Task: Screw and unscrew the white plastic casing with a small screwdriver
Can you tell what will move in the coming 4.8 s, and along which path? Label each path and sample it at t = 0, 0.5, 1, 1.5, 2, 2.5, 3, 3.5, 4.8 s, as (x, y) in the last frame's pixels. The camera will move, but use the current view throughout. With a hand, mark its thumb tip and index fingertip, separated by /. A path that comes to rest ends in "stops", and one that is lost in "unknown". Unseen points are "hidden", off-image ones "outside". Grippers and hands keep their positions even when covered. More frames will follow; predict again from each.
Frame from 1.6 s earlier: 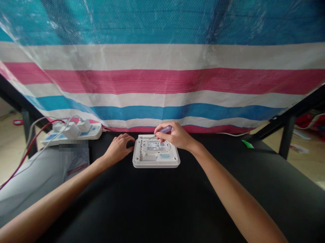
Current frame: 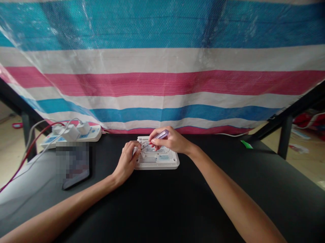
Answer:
small purple-handled screwdriver: (159, 137) (157, 138) (158, 139) (178, 139) (179, 139) (177, 139) (175, 139) (172, 143) (176, 142)
left hand: (140, 148)/(141, 150) (140, 149)/(141, 150) (139, 151)/(142, 148) (151, 165)/(152, 158) (151, 163)/(153, 156) (150, 161)/(152, 154) stops
right hand: (150, 142)/(150, 143) (149, 144)/(148, 145) (150, 145)/(150, 146) (171, 144)/(173, 146) (174, 144)/(175, 147) (171, 145)/(173, 147) (172, 144)/(171, 142) (173, 142)/(172, 144) (175, 141)/(174, 142)

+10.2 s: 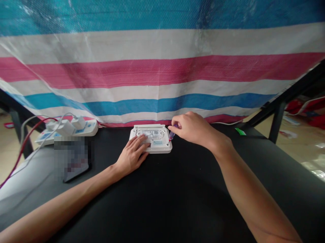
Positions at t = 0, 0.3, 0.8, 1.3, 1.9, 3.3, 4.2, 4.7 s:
right hand: (170, 126)/(174, 128) (172, 128)/(173, 129) (173, 127)/(171, 128) (169, 126)/(177, 130) (170, 127)/(177, 129) (172, 130)/(169, 131) (171, 130)/(171, 130) (169, 133)/(170, 133)

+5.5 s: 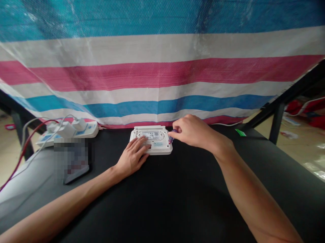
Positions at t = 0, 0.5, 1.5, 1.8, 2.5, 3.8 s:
right hand: (170, 131)/(176, 134) (168, 133)/(172, 134) (169, 134)/(169, 131) (164, 131)/(172, 133) (168, 133)/(171, 132) (171, 136)/(169, 133)

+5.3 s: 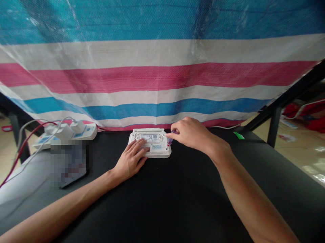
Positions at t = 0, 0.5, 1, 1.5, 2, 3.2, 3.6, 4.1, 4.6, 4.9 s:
right hand: (168, 134)/(172, 134) (168, 136)/(174, 138) (167, 135)/(170, 134) (168, 136)/(174, 138) (168, 138)/(167, 136) (166, 134)/(173, 136) (166, 139)/(170, 139) (168, 142)/(168, 142) (165, 140)/(168, 142) (168, 141)/(168, 142)

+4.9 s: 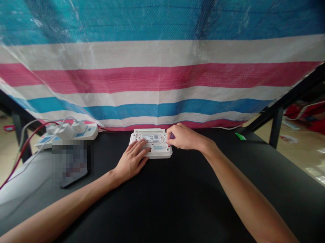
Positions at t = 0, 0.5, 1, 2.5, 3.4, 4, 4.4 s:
small purple-handled screwdriver: (171, 138) (169, 139) (173, 137) (163, 137) (160, 141) stops
left hand: (146, 157)/(150, 151) (147, 158)/(150, 151) (146, 159)/(152, 151) (128, 139)/(128, 141) (137, 149)/(141, 151) stops
right hand: (169, 142)/(168, 143) (165, 143)/(168, 146) (168, 145)/(169, 148) (154, 141)/(153, 143) (150, 146)/(149, 147) stops

